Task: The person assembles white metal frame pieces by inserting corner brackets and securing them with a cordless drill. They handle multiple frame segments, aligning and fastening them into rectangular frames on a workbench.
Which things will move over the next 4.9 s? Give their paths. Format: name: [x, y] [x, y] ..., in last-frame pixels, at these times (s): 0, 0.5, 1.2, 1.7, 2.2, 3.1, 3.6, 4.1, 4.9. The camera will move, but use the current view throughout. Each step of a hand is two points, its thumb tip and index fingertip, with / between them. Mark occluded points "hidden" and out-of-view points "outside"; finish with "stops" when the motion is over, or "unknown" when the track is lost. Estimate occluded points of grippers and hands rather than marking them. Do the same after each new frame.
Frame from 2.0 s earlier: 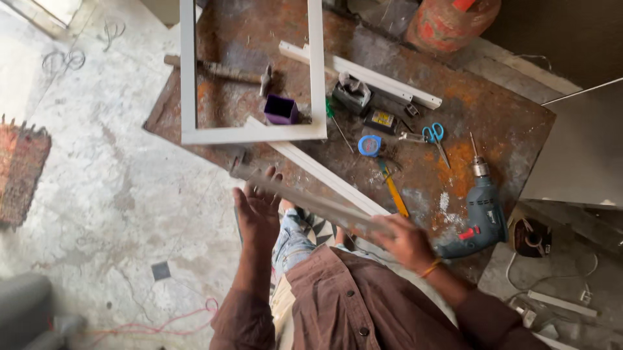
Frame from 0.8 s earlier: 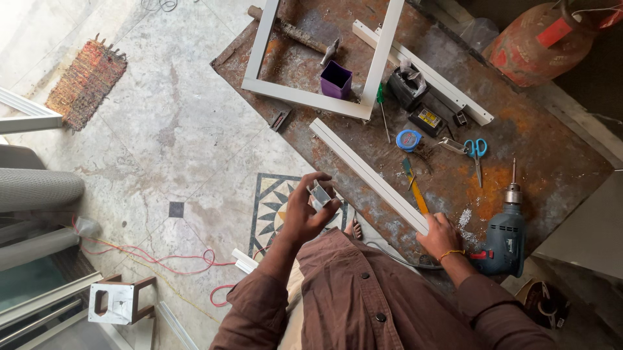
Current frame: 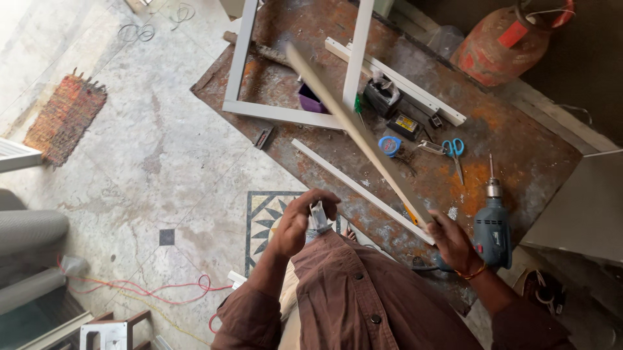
long white metal frame profile: [360, 138] [362, 97] [230, 90] [229, 88] [226, 87] [218, 97] [217, 100] [216, 106] [217, 109]
short white metal frame profile: [318, 218] [348, 250] [314, 203] [307, 192] [299, 186] [289, 191] [287, 191] [287, 195] [288, 199]
purple plastic container: [311, 98] [311, 98] [311, 98] [311, 98] [311, 98] [324, 110] stops
left hand: [303, 218]/[336, 204] [339, 204]/[360, 189] [265, 174]/[290, 170] [265, 169]/[285, 167] [261, 169]/[283, 170] [259, 176]/[280, 175] [257, 176]/[279, 175] [258, 179]/[280, 179] [258, 181]/[281, 181]
right hand: [427, 225]/[417, 215] [354, 166]/[342, 141] [416, 159]/[415, 158] [382, 96]/[383, 95] [359, 96]/[360, 91] [338, 105]/[339, 105] [336, 104]/[336, 104] [341, 105]/[340, 106] [334, 109]/[334, 111]

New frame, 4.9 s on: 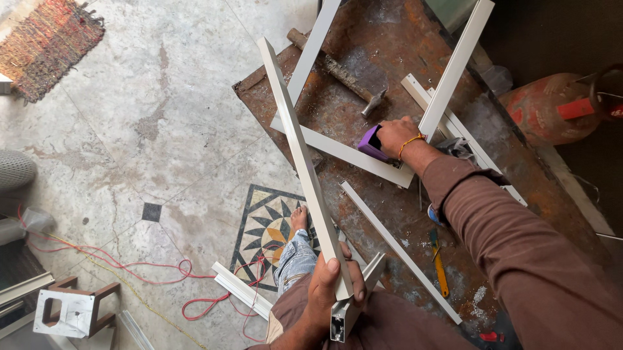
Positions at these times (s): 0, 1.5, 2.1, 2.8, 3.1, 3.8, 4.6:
long white metal frame profile: [305, 168] [303, 173] [303, 177] [304, 173] [303, 172] [302, 168] [368, 154]
short white metal frame profile: [362, 290] [359, 295] [358, 297] [362, 297] [361, 293] [359, 290] [405, 305]
left hand: [331, 259]/[348, 255] [330, 262]/[347, 256] [331, 263]/[347, 257] [329, 262]/[346, 256] [328, 258]/[345, 252] [327, 255]/[344, 248] [371, 270]/[384, 263]
right hand: [388, 143]/[385, 144] [377, 152]/[378, 150] [374, 150]/[379, 145] [377, 148]/[375, 130] [372, 150]/[376, 135] [375, 136]/[377, 131] [444, 236]/[443, 236]

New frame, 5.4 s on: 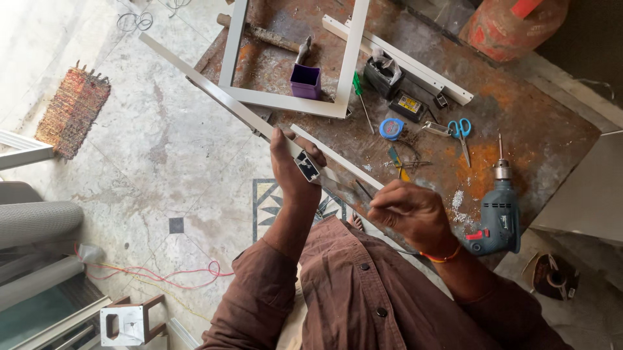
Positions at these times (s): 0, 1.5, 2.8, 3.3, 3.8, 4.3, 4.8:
long white metal frame profile: [222, 96] [261, 87] [246, 83] [239, 83] [237, 77] [245, 71] [260, 55]
short white metal frame profile: [338, 191] [366, 218] [376, 227] [364, 224] [364, 221] [354, 221] [355, 203]
dark screw: [364, 190] [365, 225] [367, 224] hidden hidden hidden hidden
left hand: [275, 134]/[293, 134] [321, 159]/[335, 155] [318, 166]/[329, 157] stops
right hand: [374, 214]/[373, 205] [370, 231]/[370, 224] [367, 232]/[368, 222] [368, 222]/[351, 229] [354, 224]/[362, 190] [342, 203]/[345, 184] [396, 225]/[412, 209]

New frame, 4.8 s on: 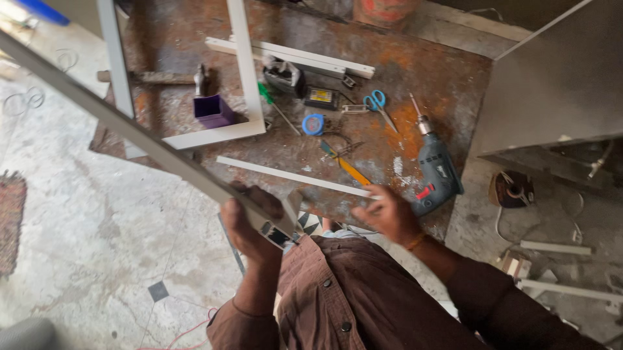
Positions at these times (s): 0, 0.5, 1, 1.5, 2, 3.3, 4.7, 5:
long white metal frame profile: [122, 124] [140, 115] [156, 130] [133, 124] [139, 129] [144, 122] [147, 103] [138, 106]
short white metal frame profile: [290, 222] [290, 207] [278, 192] [265, 179] [265, 182] [269, 183] [275, 182] [278, 182]
gray electric drill with red trigger: [437, 169] [445, 168] [510, 188] [423, 250] [420, 250] [421, 276] [414, 284] [445, 260]
left hand: [233, 203]/[246, 187] [227, 179]/[245, 170] [211, 152]/[226, 151] [180, 137]/[200, 134] [182, 138]/[201, 137] [195, 140]/[212, 143] [209, 133]/[227, 136] [207, 133]/[221, 136]
right hand: [358, 213]/[368, 191] [458, 177]/[438, 181] [547, 232]/[495, 197] [453, 286]/[447, 244] [439, 281]/[440, 238] [451, 284]/[457, 244] [457, 287]/[451, 257] [470, 272]/[471, 234]

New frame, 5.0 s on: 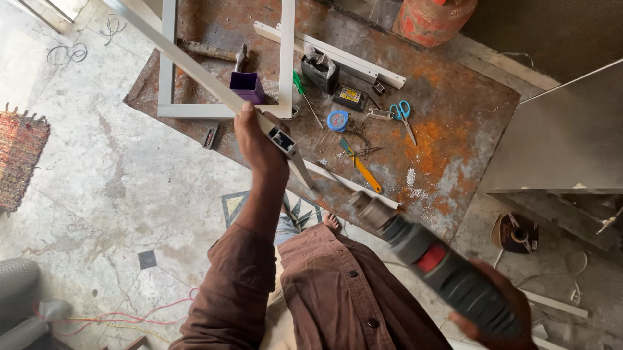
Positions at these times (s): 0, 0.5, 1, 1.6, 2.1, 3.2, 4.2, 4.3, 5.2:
long white metal frame profile: [190, 66] [167, 71] [175, 80] [187, 102] [183, 97] [175, 94] [171, 68] [167, 71] [163, 83]
short white metal frame profile: [299, 166] [292, 181] [293, 184] [282, 194] [288, 191] [310, 180] [309, 170] [306, 168] [288, 163]
gray electric drill with red trigger: [446, 270] [456, 192] [450, 183] [450, 183] [450, 183] [450, 183] [457, 183] [462, 177] [443, 243]
dark screw: hidden hidden hidden hidden [295, 197] [310, 181] hidden hidden [291, 154]
left hand: [245, 105]/[256, 111] [245, 150]/[254, 145] [249, 163]/[257, 155] [245, 151]/[255, 149] [243, 138]/[252, 140] [260, 137]/[267, 140] [263, 126]/[270, 126] [257, 126]/[264, 125] [232, 113]/[241, 115]
right hand: [466, 293]/[474, 257] [471, 206]/[450, 198] [411, 174]/[414, 166] [370, 168]/[372, 164] [314, 217]/[308, 210] [305, 184]/[316, 174] [471, 196]/[446, 198] [479, 192]/[451, 197] [452, 294]/[445, 244]

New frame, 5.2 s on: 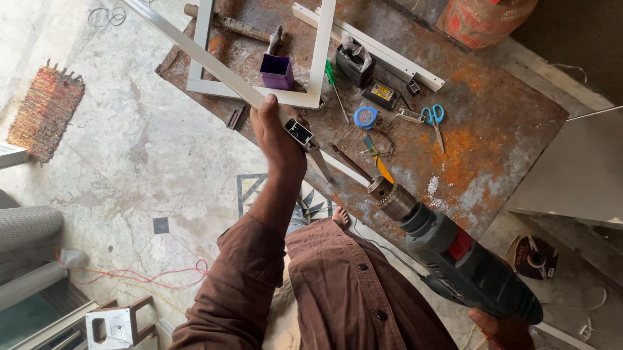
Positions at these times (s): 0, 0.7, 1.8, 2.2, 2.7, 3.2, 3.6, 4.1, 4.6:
long white metal frame profile: [204, 58] [201, 58] [217, 56] [217, 59] [223, 51] [203, 52] [197, 96] [187, 93] [178, 42]
short white metal frame profile: [315, 157] [315, 157] [318, 159] [320, 160] [321, 160] [310, 174] [291, 220] [293, 223] [382, 213]
gray electric drill with red trigger: [462, 262] [460, 264] [455, 287] [452, 289] [449, 281] [484, 237] [491, 220] stops
left hand: [268, 98]/[276, 101] [266, 99]/[273, 98] [275, 101]/[282, 102] [278, 103]/[282, 103] [286, 102]/[290, 101] [264, 128]/[274, 124] [189, 186]/[237, 169] [145, 186]/[223, 170] [230, 155]/[244, 148]
right hand: [463, 316]/[463, 264] [460, 316]/[478, 269] [456, 315]/[489, 275] [455, 316]/[487, 280] [483, 313]/[489, 282] [494, 263]/[480, 244] [510, 232]/[481, 226] [455, 231]/[469, 225] [389, 230]/[388, 201]

